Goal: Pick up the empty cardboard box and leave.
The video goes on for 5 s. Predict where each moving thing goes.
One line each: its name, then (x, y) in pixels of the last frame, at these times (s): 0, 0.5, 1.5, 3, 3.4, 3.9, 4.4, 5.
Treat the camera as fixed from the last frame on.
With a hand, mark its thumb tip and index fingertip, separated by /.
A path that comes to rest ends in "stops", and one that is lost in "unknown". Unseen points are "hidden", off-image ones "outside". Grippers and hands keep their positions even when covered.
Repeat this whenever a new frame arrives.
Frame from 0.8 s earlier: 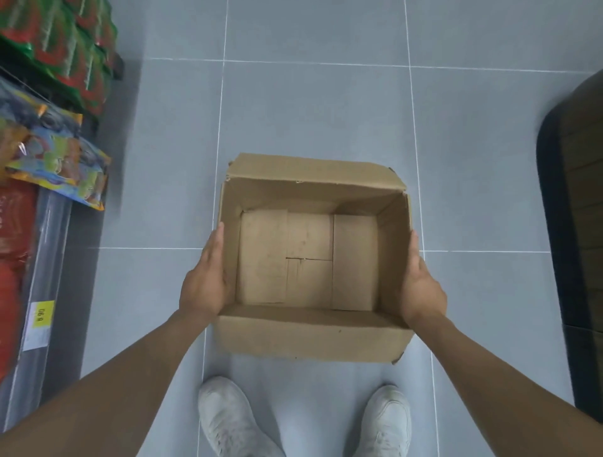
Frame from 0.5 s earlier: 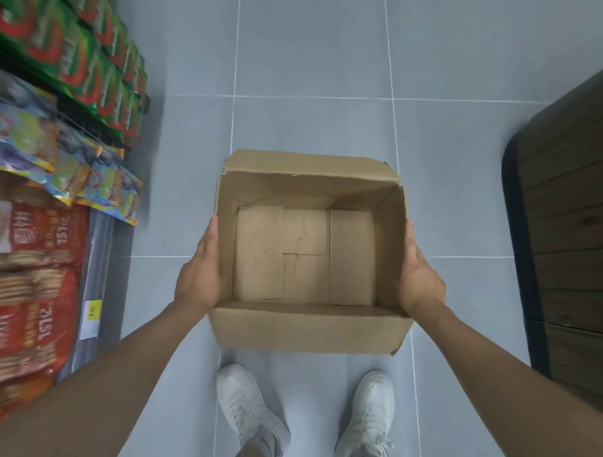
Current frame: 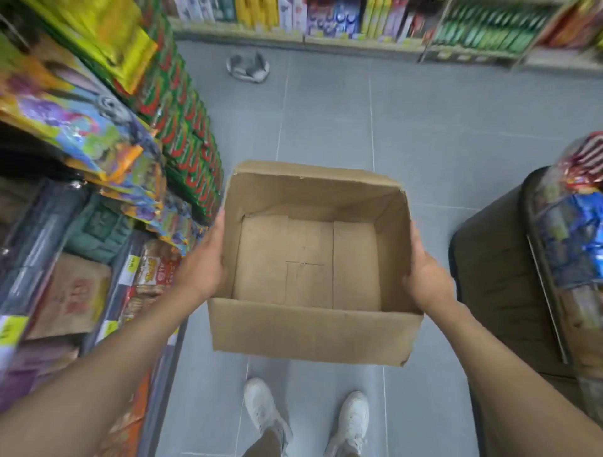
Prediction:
empty brown cardboard box: (315, 263) (288, 238) hidden hidden hidden hidden hidden hidden
left hand: (213, 261)/(220, 207) (78, 272)/(30, 158) unknown
right hand: (412, 273)/(416, 218) (432, 181)/(419, 87) unknown

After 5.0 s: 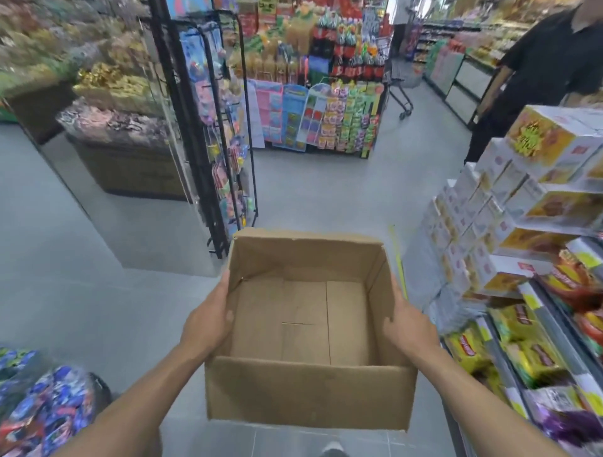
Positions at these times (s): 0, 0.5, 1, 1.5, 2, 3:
empty brown cardboard box: (310, 329) (347, 229) (386, 211) (397, 215) (389, 263) (385, 291)
left hand: (227, 312)/(228, 264) (291, 213)/(303, 183) (353, 192)/(369, 168) (387, 187)/(401, 184) (384, 238)/(398, 237) (378, 268)/(392, 264)
right hand: (393, 319)/(397, 270) (404, 238)/(415, 204) (430, 236)/(456, 214) (414, 256)/(446, 245) (396, 298)/(418, 300) (388, 316)/(408, 321)

